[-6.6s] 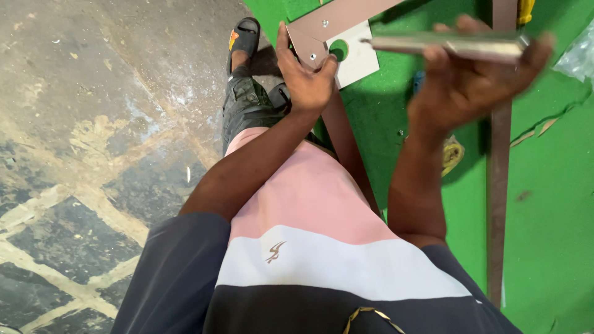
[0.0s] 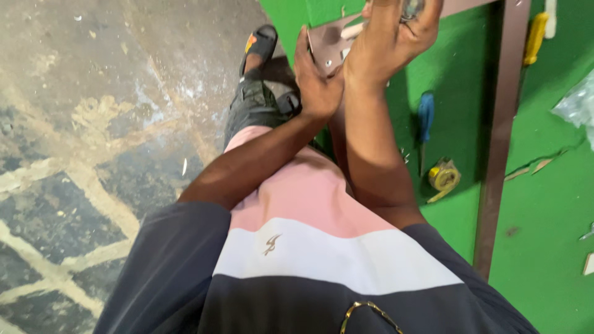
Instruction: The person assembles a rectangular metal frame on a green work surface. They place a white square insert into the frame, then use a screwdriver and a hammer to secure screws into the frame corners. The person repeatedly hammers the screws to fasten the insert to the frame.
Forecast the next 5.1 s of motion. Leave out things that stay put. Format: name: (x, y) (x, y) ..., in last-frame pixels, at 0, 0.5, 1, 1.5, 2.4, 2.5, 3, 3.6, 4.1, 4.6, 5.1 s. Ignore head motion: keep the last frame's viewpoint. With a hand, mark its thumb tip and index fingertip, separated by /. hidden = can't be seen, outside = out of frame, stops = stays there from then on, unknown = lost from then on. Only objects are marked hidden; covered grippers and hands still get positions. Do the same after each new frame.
cylindrical steel screwdriver: (379, 20) (377, 19) (376, 17) (375, 15) (386, 8) (376, 11) (381, 3) (378, 6) (444, 76) (399, 166) (410, 157)

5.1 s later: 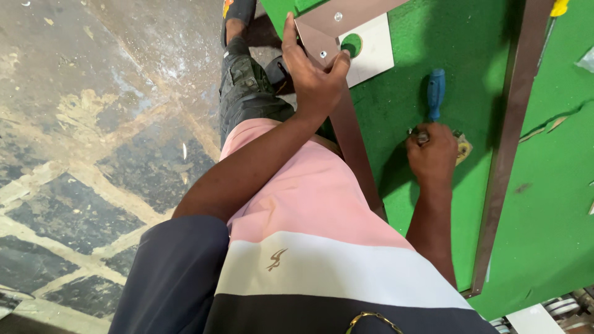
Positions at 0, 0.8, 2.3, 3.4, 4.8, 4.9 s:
cylindrical steel screwdriver: (420, 138) (420, 146) (368, 65) (372, 70) (386, 78) (385, 79)
left hand: (342, 55)/(287, 18) (292, 22)/(294, 11) (296, 20)/(294, 16) stops
right hand: (415, 137)/(419, 130) (413, 149)/(416, 143) (324, 66)/(328, 62) (319, 62)/(324, 63) (453, 56)/(426, 64) (449, 60)/(424, 63)

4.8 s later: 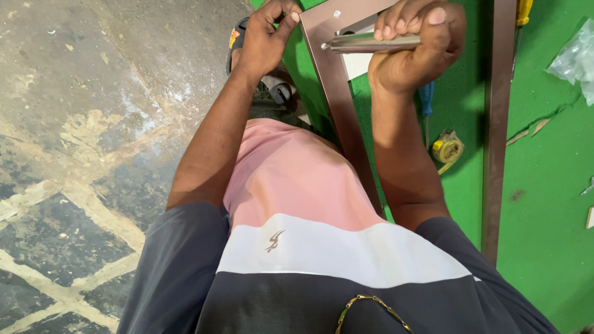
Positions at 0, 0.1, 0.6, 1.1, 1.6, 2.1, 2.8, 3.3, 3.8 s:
cylindrical steel screwdriver: (382, 42) (382, 42) (361, 27) (366, 45) (353, 43) (359, 41) (367, 40) (358, 38) (363, 47)
left hand: (299, 16)/(298, 18) (299, 15)/(298, 18) (298, 16)/(296, 18) (299, 15)/(299, 16) (299, 14)/(298, 18) (298, 13)/(296, 20) (304, 11)/(294, 23) (302, 14)/(292, 23) (303, 18)/(292, 28)
right hand: (439, 14)/(417, 27) (436, 16)/(415, 26) (381, 10)/outside (371, 36)/(388, 24) (371, 36)/(356, 19) unknown

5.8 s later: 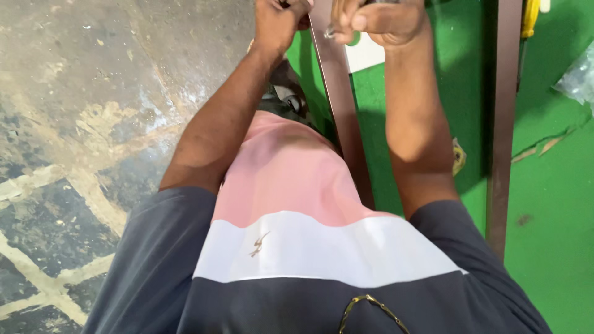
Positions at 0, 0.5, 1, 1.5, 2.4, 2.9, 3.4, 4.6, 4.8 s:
cylindrical steel screwdriver: (360, 16) (348, 13) (342, 3) (345, 4) (358, 22) (359, 19) (353, 13) (350, 17) (351, 10)
right hand: (355, 5)/(357, 8) outside/(349, 5) outside outside (356, 4)/(354, 3) outside outside (349, 3)/(346, 2) (340, 25)/(330, 19)

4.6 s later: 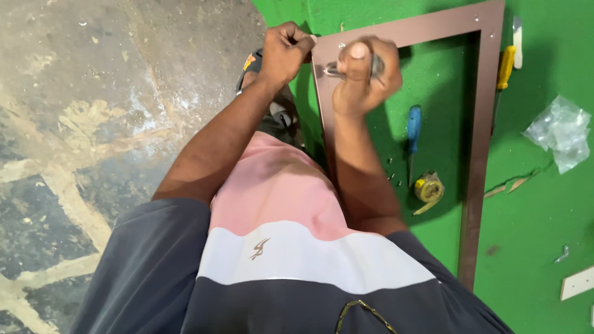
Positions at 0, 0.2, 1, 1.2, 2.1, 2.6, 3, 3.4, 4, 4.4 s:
left hand: (311, 39)/(305, 48) (310, 37)/(307, 45) (312, 37)/(308, 46) (312, 34)/(308, 42) (311, 34)/(306, 44) (280, 132)/(266, 112) (287, 130)/(267, 106) (286, 130)/(266, 110) (286, 130)/(266, 107) (298, 40)/(299, 58)
right hand: (353, 57)/(351, 54) (345, 78)/(336, 69) (361, 49)/(359, 53) (344, 59)/(341, 51) (347, 49)/(349, 57) (361, 82)/(352, 74) (368, 75)/(356, 69) (352, 81)/(340, 75) (346, 90)/(345, 84) (350, 49)/(343, 48)

